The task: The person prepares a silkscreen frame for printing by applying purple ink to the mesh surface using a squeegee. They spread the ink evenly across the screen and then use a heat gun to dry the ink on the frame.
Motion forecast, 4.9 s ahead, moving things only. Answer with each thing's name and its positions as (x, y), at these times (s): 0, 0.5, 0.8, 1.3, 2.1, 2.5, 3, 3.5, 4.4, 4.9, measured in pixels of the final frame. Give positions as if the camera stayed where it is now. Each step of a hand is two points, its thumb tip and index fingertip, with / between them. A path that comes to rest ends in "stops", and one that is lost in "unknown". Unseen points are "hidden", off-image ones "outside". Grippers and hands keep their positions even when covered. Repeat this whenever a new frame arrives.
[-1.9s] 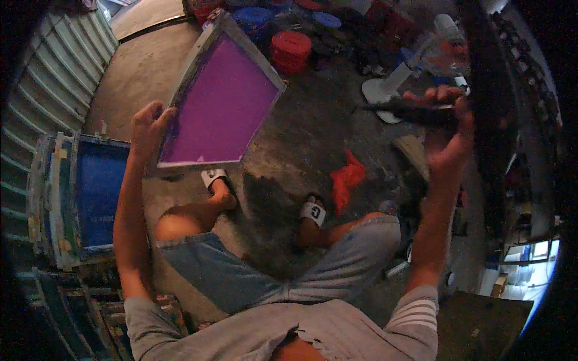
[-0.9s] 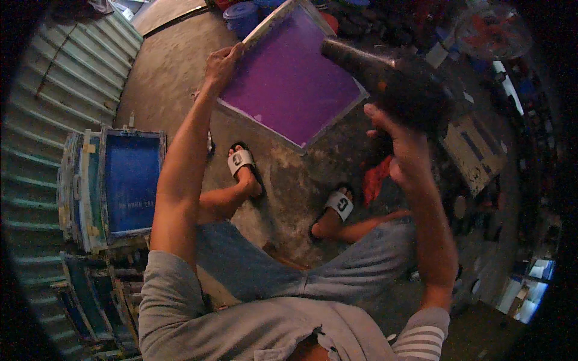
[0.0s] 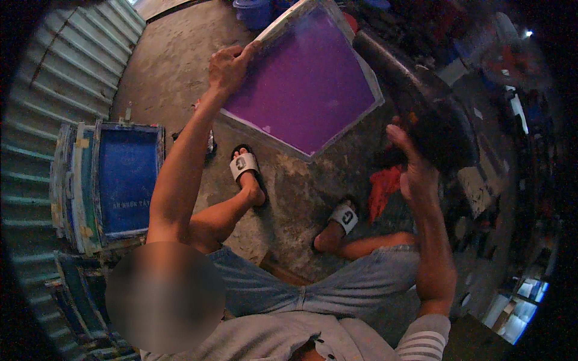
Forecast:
black hair dryer: (423, 106) (410, 113) (398, 120) (376, 126) (359, 129) (335, 143) (363, 121) (401, 105) (412, 115) (410, 119)
left hand: (255, 45)/(249, 52) (259, 45)/(251, 54) (258, 47)/(253, 55) (253, 57)/(261, 45) (251, 56)/(260, 45) (252, 51)/(259, 43) (244, 46)/(243, 46) (243, 49)/(243, 48) (231, 49)/(230, 53) (231, 53)/(228, 62)
right hand: (392, 135)/(399, 120) (372, 143)/(382, 125) (362, 154)/(375, 133) (361, 168)/(372, 146) (369, 184)/(370, 166) (349, 188)/(346, 163) (355, 156)/(359, 140) (376, 134)/(384, 123) (390, 130)/(390, 130) (387, 134)/(389, 135)

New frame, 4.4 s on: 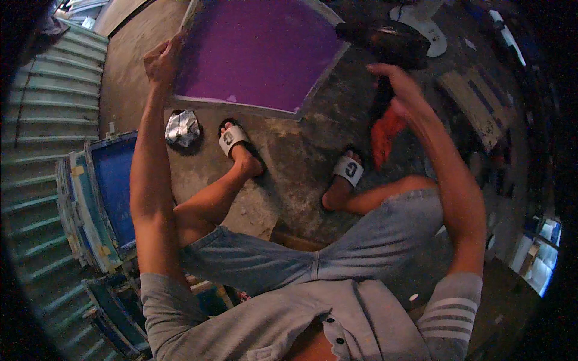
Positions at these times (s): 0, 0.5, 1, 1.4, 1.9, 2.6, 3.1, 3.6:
black hair dryer: (390, 43) (390, 50) (356, 69) (338, 101) (349, 83) (357, 53) (371, 39) (372, 26)
left hand: (174, 34)/(176, 38) (170, 39)/(173, 48) (172, 33)/(177, 48) (175, 34)/(179, 41) (186, 32)/(184, 30) (172, 37)/(174, 37) (168, 38)/(172, 37) (172, 34)/(175, 37)
right hand: (368, 66)/(369, 66) (367, 71)/(371, 72) (355, 93)/(352, 76) (364, 110)/(353, 90) (361, 104)/(354, 80) (362, 81)/(360, 62) (358, 72)/(358, 46) (345, 56)/(348, 30)

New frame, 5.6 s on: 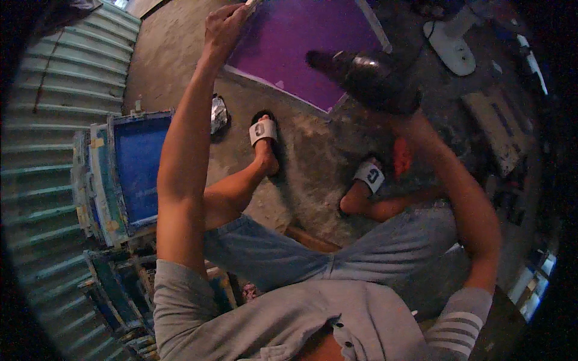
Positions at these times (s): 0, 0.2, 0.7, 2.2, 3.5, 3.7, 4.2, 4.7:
purple silkscreen frame: (307, 41) (299, 41) (301, 39) (285, 48) (292, 50) stops
black hair dryer: (372, 79) (376, 67) (336, 89) (402, 64) (373, 81) (388, 71) (416, 61) (413, 53)
left hand: (243, 10)/(242, 7) (235, 13)/(236, 6) (237, 17)/(238, 9) (208, 21)/(208, 32) (221, 17)/(217, 30) (216, 18)/(217, 33) (215, 19)/(213, 38) (212, 23)/(213, 36)
right hand: (369, 115)/(367, 88) (375, 105)/(377, 80) (352, 130)/(360, 80) (381, 86)/(376, 90) (370, 112)/(368, 87) (378, 98)/(376, 86) (393, 77)/(390, 78) (389, 69)/(394, 56)

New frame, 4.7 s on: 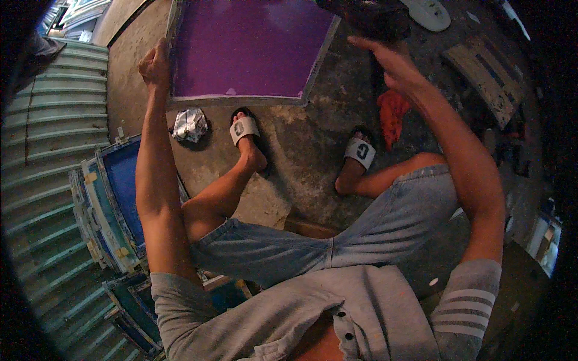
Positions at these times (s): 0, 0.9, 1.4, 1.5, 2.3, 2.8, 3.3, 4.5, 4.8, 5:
black hair dryer: (372, 16) (346, 3) (331, 11) (331, 15) (292, 83) (334, 27) (335, 32) (374, 28) (371, 20) (366, 15)
left hand: (163, 40)/(169, 51) (165, 33)/(169, 44) (178, 27)/(179, 37) (183, 22)/(183, 31) (177, 25)/(179, 32) (174, 37)/(172, 36) (171, 40)/(170, 33) (166, 37)/(170, 47) (168, 37)/(172, 47) (173, 36)/(174, 49)
right hand: (349, 39)/(353, 25) (312, 33)/(320, 4) (318, 53)/(315, 25) (336, 51)/(336, 32) (314, 96)/(299, 69) (327, 57)/(330, 29) (332, 66)/(333, 42) (355, 48)/(355, 49) (347, 44)/(347, 42) (347, 41)/(347, 36)

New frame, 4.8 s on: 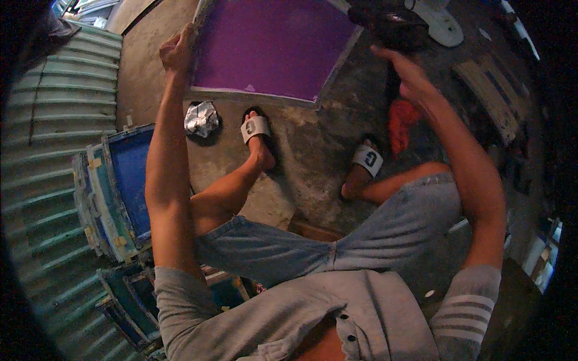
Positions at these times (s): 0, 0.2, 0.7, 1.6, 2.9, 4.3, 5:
black hair dryer: (395, 27) (390, 22) (380, 12) (375, 13) (350, 49) (338, 84) (389, 41)
left hand: (189, 26)/(193, 37) (194, 26)/(194, 39) (196, 22)/(195, 35) (200, 19)/(197, 33) (193, 26)/(195, 32) (197, 25)/(197, 34) (191, 32)/(190, 41)
right hand: (370, 49)/(369, 48) (370, 46)/(369, 42) (352, 36)/(361, 12) (341, 38)/(342, 20) (352, 78)/(349, 53) (352, 93)/(338, 81) (368, 65)/(364, 65)

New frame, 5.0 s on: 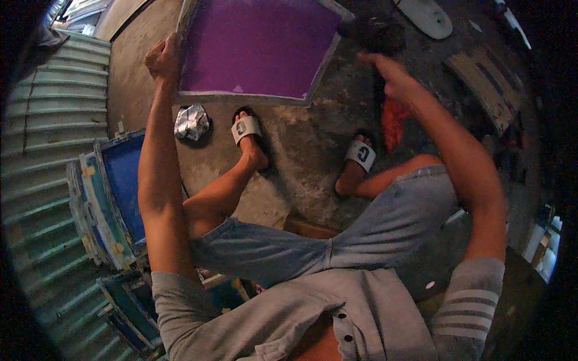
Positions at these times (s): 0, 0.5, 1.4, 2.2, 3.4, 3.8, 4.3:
black hair dryer: (375, 33) (378, 27) (365, 11) (336, 20) (348, 23) (342, 39) (338, 102)
left hand: (174, 36)/(174, 45) (172, 34)/(173, 44) (182, 28)/(182, 35) (176, 30)/(176, 42) (176, 39)/(176, 33) (173, 35)/(177, 37) (178, 32)/(181, 37)
right hand: (354, 58)/(351, 59) (355, 46)/(352, 47) (331, 31)/(338, 8) (314, 56)/(310, 34) (337, 51)/(342, 31) (344, 68)/(342, 50) (364, 93)/(347, 83)

